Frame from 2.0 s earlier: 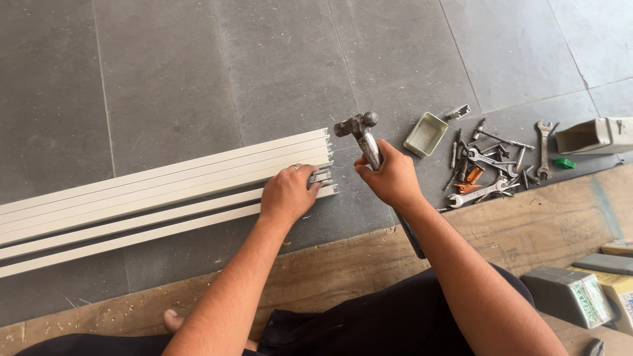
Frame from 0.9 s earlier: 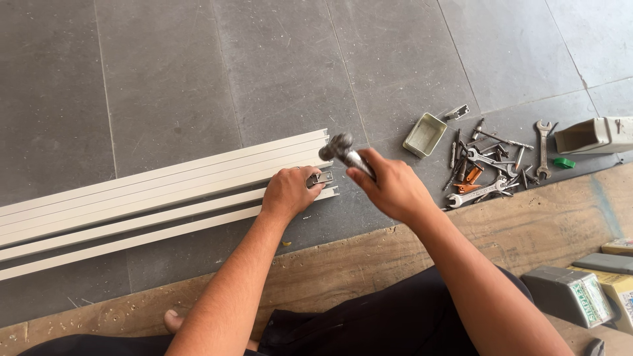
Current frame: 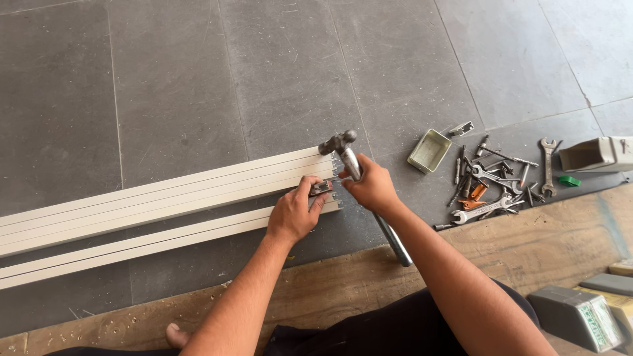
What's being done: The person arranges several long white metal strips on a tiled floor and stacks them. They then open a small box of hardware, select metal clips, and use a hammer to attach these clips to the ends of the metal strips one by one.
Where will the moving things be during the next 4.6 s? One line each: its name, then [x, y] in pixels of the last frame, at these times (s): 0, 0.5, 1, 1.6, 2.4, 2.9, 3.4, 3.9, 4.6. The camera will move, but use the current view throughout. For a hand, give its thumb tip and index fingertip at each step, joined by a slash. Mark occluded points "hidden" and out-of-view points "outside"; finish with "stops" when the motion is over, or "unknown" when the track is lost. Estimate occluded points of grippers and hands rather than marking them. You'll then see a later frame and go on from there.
ball-peen hammer: [368, 198] [367, 197] [383, 189] [384, 191] [380, 190] [382, 190] [386, 192] [383, 191] [374, 190]
small metal clip: [320, 188] [324, 182] [327, 183] [327, 183] [327, 183] [328, 183] [327, 183] [321, 174] [322, 172]
long white metal strip: [158, 213] [158, 218] [166, 219] [170, 218] [177, 219] [179, 219] [169, 215] [173, 219] [173, 219]
left hand: [326, 194]/[319, 183] [324, 193]/[317, 177] [324, 193]/[320, 181] [327, 193]/[320, 178] [328, 193]/[321, 178] [329, 192]/[323, 178] [331, 190]/[326, 177] [327, 179]/[317, 171] [325, 179]/[316, 166]
right hand: [342, 181]/[346, 167] [345, 184]/[349, 172] [361, 175]/[365, 162] [362, 176]/[364, 165] [360, 177]/[362, 166] [360, 174]/[364, 164] [363, 181]/[370, 163] [360, 165]/[366, 157] [352, 175]/[357, 159]

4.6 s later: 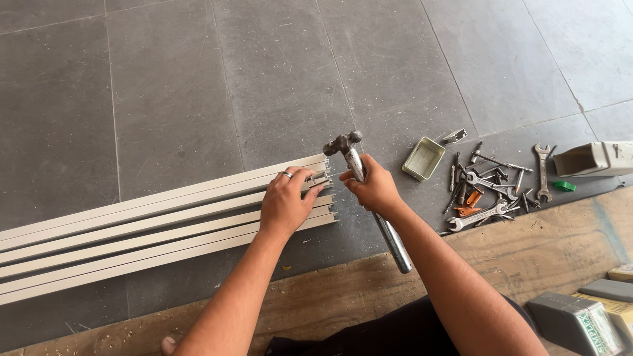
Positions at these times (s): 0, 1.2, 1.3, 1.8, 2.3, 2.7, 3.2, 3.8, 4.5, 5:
ball-peen hammer: [370, 198] [375, 198] [376, 198] [375, 189] [381, 195] [364, 199] [365, 201] [367, 200] [367, 200] [372, 177]
small metal clip: [316, 181] [321, 182] [322, 182] [322, 182] [316, 176] [307, 172] [315, 173] stops
long white metal strip: [158, 206] [158, 206] [158, 206] [158, 206] [158, 206] [158, 206] [156, 213] [167, 212] [170, 212] [164, 213]
long white metal strip: [158, 219] [171, 219] [172, 219] [166, 220] [166, 227] stops
left hand: [320, 188]/[311, 175] [325, 193]/[318, 177] [324, 192]/[318, 177] [324, 191]/[318, 176] [323, 182]/[313, 172] [315, 175]/[309, 167] [317, 181]/[309, 166] stops
right hand: [348, 183]/[352, 167] [353, 180]/[357, 166] [353, 181]/[358, 167] [350, 175]/[360, 158] [354, 165]/[363, 167] [342, 181]/[344, 168] [344, 182]/[346, 167] [350, 181]/[351, 164] [351, 181]/[351, 163] [346, 162]/[358, 139]

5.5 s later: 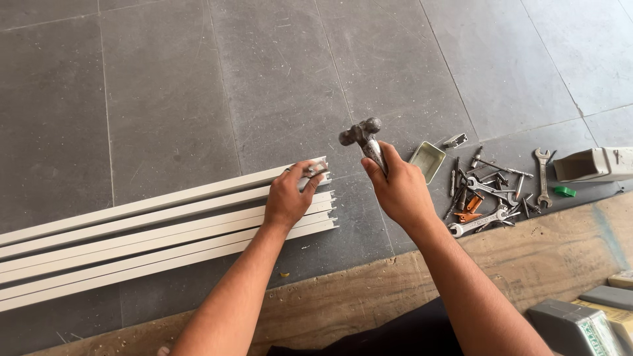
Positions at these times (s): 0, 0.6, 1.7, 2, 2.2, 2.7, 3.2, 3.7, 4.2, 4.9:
ball-peen hammer: [388, 176] [388, 178] [386, 178] [385, 177] [377, 177] [375, 170] [389, 193] [382, 200] [388, 205] [388, 205]
small metal clip: [315, 170] [319, 161] [319, 159] [318, 159] [319, 159] [316, 159] [326, 173] [338, 186] [349, 199] [349, 199]
long white metal strip: [158, 198] [173, 200] [174, 198] [173, 198] [170, 198] [152, 203] [145, 205] [131, 209] [121, 216] [140, 244]
long white metal strip: [158, 215] [158, 215] [158, 215] [158, 215] [158, 215] [158, 215] [158, 215] [128, 232] [117, 229] [139, 249]
long white metal strip: [158, 233] [158, 233] [158, 233] [158, 233] [158, 233] [158, 233] [158, 233] [158, 233] [120, 237] [143, 249]
long white metal strip: [158, 242] [158, 242] [158, 242] [158, 242] [158, 242] [158, 242] [158, 242] [158, 242] [125, 243] [150, 247]
long white metal strip: [158, 257] [158, 257] [158, 257] [158, 257] [158, 257] [158, 257] [158, 257] [158, 257] [126, 254] [153, 248]
long white metal strip: [158, 266] [158, 266] [158, 266] [158, 266] [158, 266] [158, 266] [158, 266] [158, 266] [127, 263] [197, 229]
left hand: [323, 175]/[314, 163] [318, 170]/[312, 158] [320, 169]/[315, 156] [319, 168]/[314, 158] [320, 167]/[317, 158] [320, 167]/[315, 154] [329, 181]/[325, 159] [280, 246]/[259, 162] [267, 243]/[266, 174] [254, 218]/[282, 204]
right hand: [365, 161]/[377, 147] [361, 165]/[372, 154] [360, 165]/[371, 156] [360, 164]/[371, 154] [353, 162]/[362, 139] [360, 159]/[368, 128] [367, 174]/[375, 160] [359, 192]/[367, 170] [338, 201]/[347, 169] [298, 225]/[274, 217]

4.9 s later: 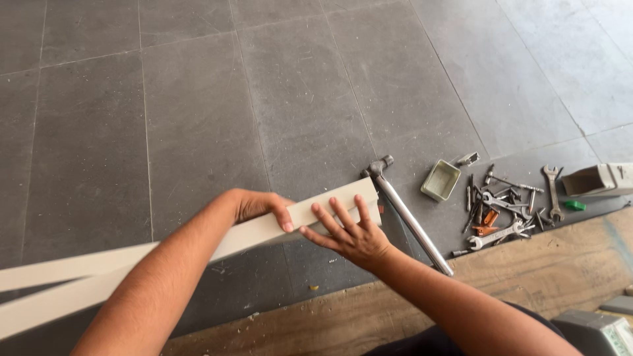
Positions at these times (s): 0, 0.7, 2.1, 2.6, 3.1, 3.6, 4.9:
small metal clip: [381, 209] [381, 209] [381, 209] [361, 213] [350, 226] [348, 232] [342, 239]
long white metal strip: [177, 256] [197, 286] [165, 265] [162, 264] [168, 269] [168, 269] [182, 267]
long white metal strip: [180, 258] [202, 278] [165, 255] [161, 254] [177, 254] stops
long white metal strip: [183, 258] [207, 272] [164, 245] [161, 244] [178, 244] stops
long white metal strip: [185, 259] [212, 263] [164, 237] [161, 236] [179, 236] stops
long white metal strip: [188, 260] [216, 255] [164, 229] [161, 228] [180, 227] stops
long white metal strip: [229, 241] [226, 242] [164, 220] [161, 219] [181, 220] stops
left hand: [285, 229]/[305, 219] [289, 228]/[293, 238] [287, 251]/[273, 185] [274, 249]/[276, 184] [343, 229]/[324, 205] [335, 225]/[342, 218] [335, 243]/[330, 228]
right hand: [320, 240]/[301, 230] [331, 269]/[298, 225] [341, 199]/[343, 175] [366, 193]/[366, 168] [350, 227]/[349, 216] [342, 227]/[337, 216] [383, 205]/[383, 197]

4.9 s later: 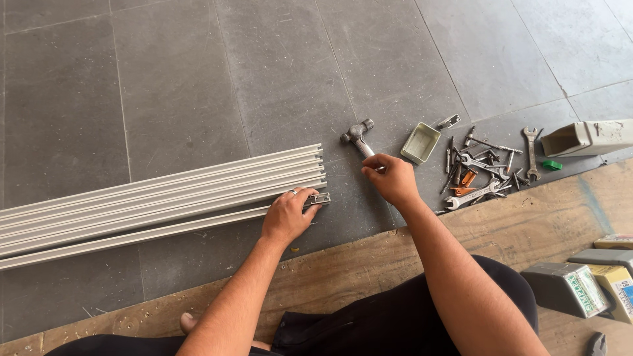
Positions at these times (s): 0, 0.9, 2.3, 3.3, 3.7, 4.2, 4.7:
ball-peen hammer: [386, 178] [385, 178] [390, 203] [355, 192] [373, 185] stops
right hand: [365, 170]/[366, 163] [373, 169]/[380, 153] [343, 207]/[365, 197] [336, 183]/[337, 171] [351, 177]/[353, 168] [341, 172]/[357, 173] [345, 177]/[356, 166]

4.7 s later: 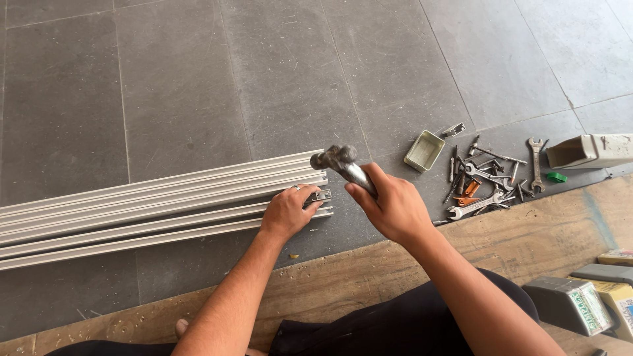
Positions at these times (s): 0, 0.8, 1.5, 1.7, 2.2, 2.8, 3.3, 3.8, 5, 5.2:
ball-peen hammer: [378, 196] [357, 198] [365, 197] [367, 197] [366, 197] [370, 193] [386, 204] [348, 189] [365, 191] [366, 191]
small metal clip: [320, 196] [308, 181] [314, 181] [313, 184] [315, 185] [316, 185] [315, 185] [297, 169] [314, 172] [313, 171]
long white metal strip: [163, 207] [163, 207] [164, 210] [168, 210] [171, 210] [169, 212] [153, 214] [163, 213] stops
left hand: [320, 204]/[317, 191] [310, 188]/[299, 174] [314, 192]/[306, 175] [313, 192]/[307, 176] [314, 194]/[309, 179] [316, 194]/[311, 178] [316, 192]/[313, 179] [304, 176]/[294, 163] [311, 181]/[308, 168] [312, 181]/[307, 168]
right hand: [350, 187]/[361, 175] [342, 190]/[337, 175] [350, 190]/[346, 174] [351, 189]/[348, 174] [352, 189]/[348, 174] [343, 178]/[354, 176] [341, 187]/[361, 190] [330, 175]/[331, 165] [351, 179]/[350, 165] [352, 179]/[351, 164]

